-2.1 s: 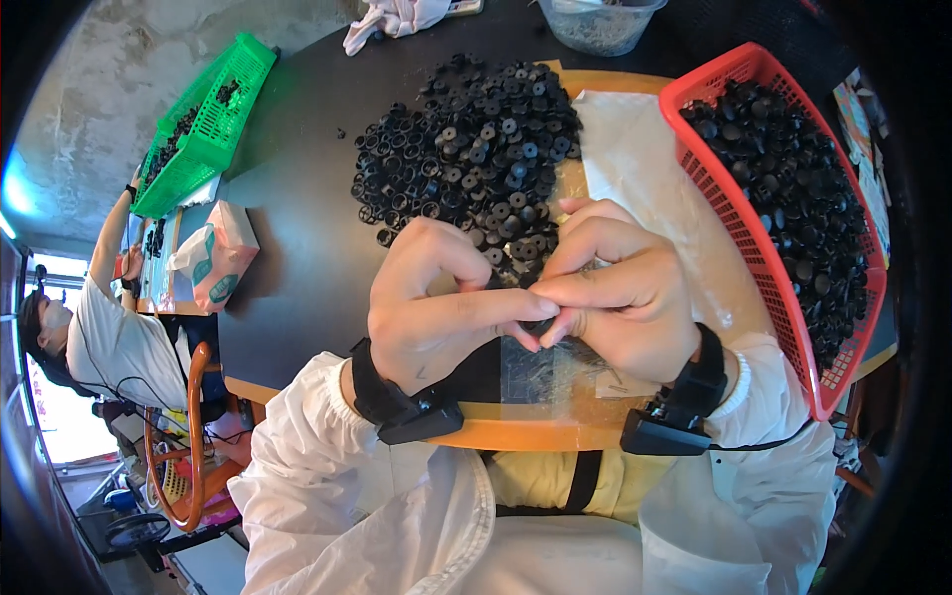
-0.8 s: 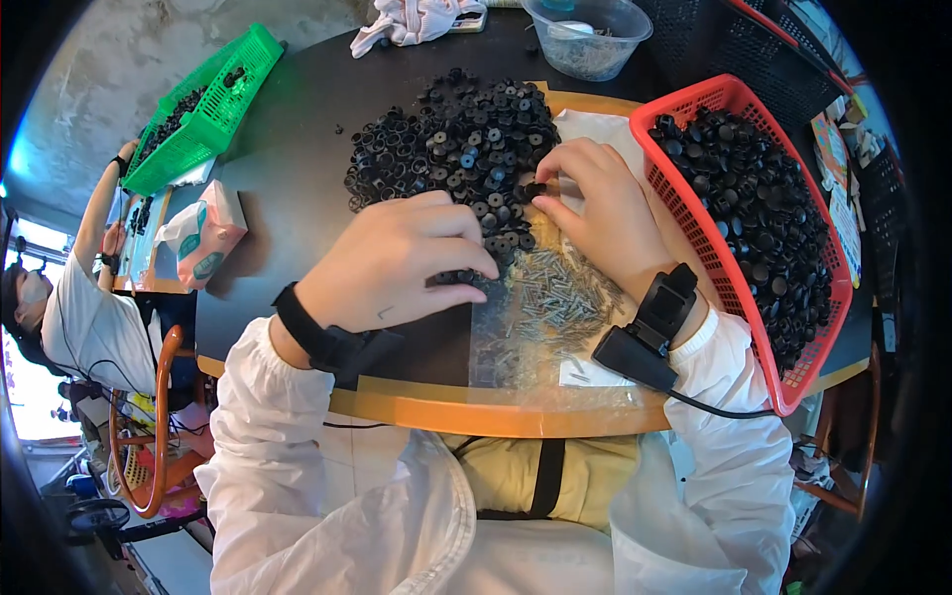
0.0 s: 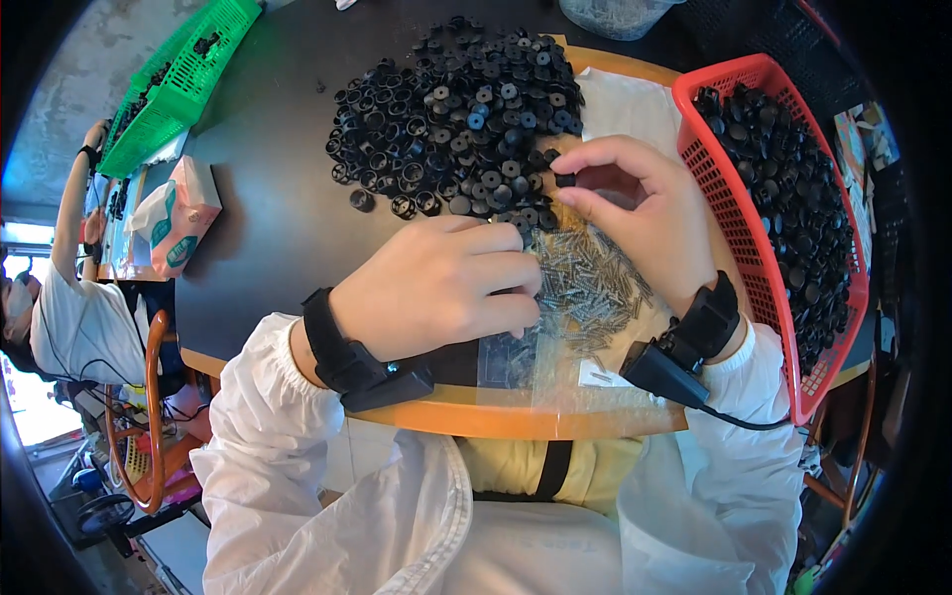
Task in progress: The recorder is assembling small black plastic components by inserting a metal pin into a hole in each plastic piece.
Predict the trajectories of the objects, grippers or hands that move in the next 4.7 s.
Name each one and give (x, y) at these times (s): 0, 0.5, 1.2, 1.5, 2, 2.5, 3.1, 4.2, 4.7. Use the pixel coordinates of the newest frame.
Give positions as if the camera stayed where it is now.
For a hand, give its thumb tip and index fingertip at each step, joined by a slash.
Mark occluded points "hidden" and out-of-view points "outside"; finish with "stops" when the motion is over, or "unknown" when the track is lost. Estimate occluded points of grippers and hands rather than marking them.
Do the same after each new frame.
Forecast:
black plastic disc with hole: (565, 178) (567, 187) (528, 225) (533, 225) (559, 192) (565, 186) (553, 206) (522, 244) hidden
small metal pin: hidden (535, 202) (522, 215) (524, 215) (549, 190) (549, 184) (536, 203) hidden hidden
left hand: (498, 321)/(511, 313) (494, 215)/(509, 196) (497, 220)/(513, 202) (496, 217)/(515, 196) (443, 180)/(452, 137) (431, 280)/(427, 239) (409, 227)/(414, 196) (502, 273)/(495, 218) (501, 277)/(496, 220)
right hand: (565, 198)/(563, 165) (576, 196)/(560, 167) (540, 241)/(534, 209) (547, 238)/(535, 199) (567, 210)/(555, 171) (571, 203)/(568, 170) (560, 227)/(558, 192) (536, 267)/(532, 230) unknown

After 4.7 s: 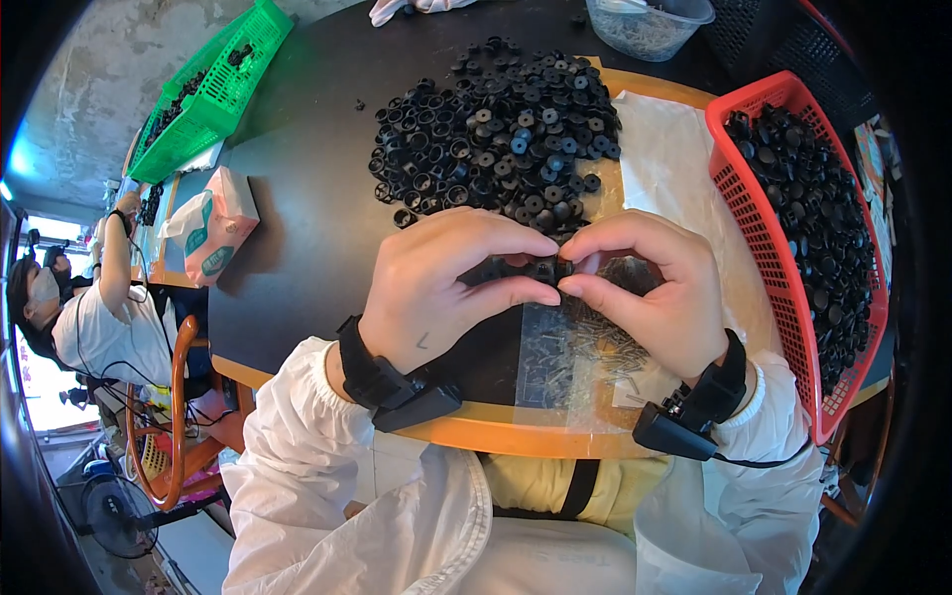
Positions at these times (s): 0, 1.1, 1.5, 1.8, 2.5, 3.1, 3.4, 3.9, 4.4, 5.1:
black plastic disc with hole: hidden (571, 276) (562, 275) (560, 276) (568, 329) (791, 167) hidden hidden hidden hidden
round black plastic cap: (546, 271) (554, 278) (548, 274) (545, 276) (563, 330) (785, 162) hidden hidden hidden hidden
black plastic disc with hole: hidden hidden hidden hidden hidden hidden hidden (615, 164) (614, 217) (589, 250)
small metal pin: hidden hidden hidden hidden hidden hidden hidden (574, 287) (575, 258) (574, 249)
left hand: (542, 301)/(539, 245) (552, 307)/(542, 251) (550, 310)/(540, 250) (548, 309)/(538, 250) (549, 353)/(577, 306) (758, 182)/(798, 141) (695, 103)/(731, 59) (560, 294)/(573, 277) (551, 270)/(557, 251) (551, 258)/(559, 233)

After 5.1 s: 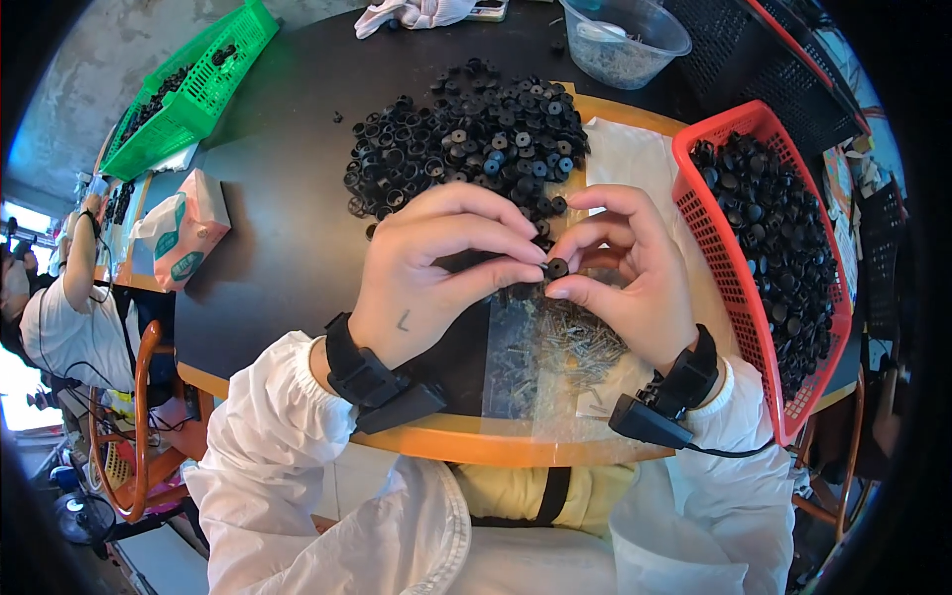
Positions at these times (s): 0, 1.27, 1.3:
black plastic disc with hole: (556, 268) (586, 230) (588, 232)
small metal pin: (543, 266) (582, 228) (579, 232)
left hand: (520, 274)/(529, 251) (392, 256)/(375, 217) (393, 268)/(377, 223)
right hand: (551, 287)/(566, 204) (587, 241)/(587, 206) (589, 243)/(588, 209)

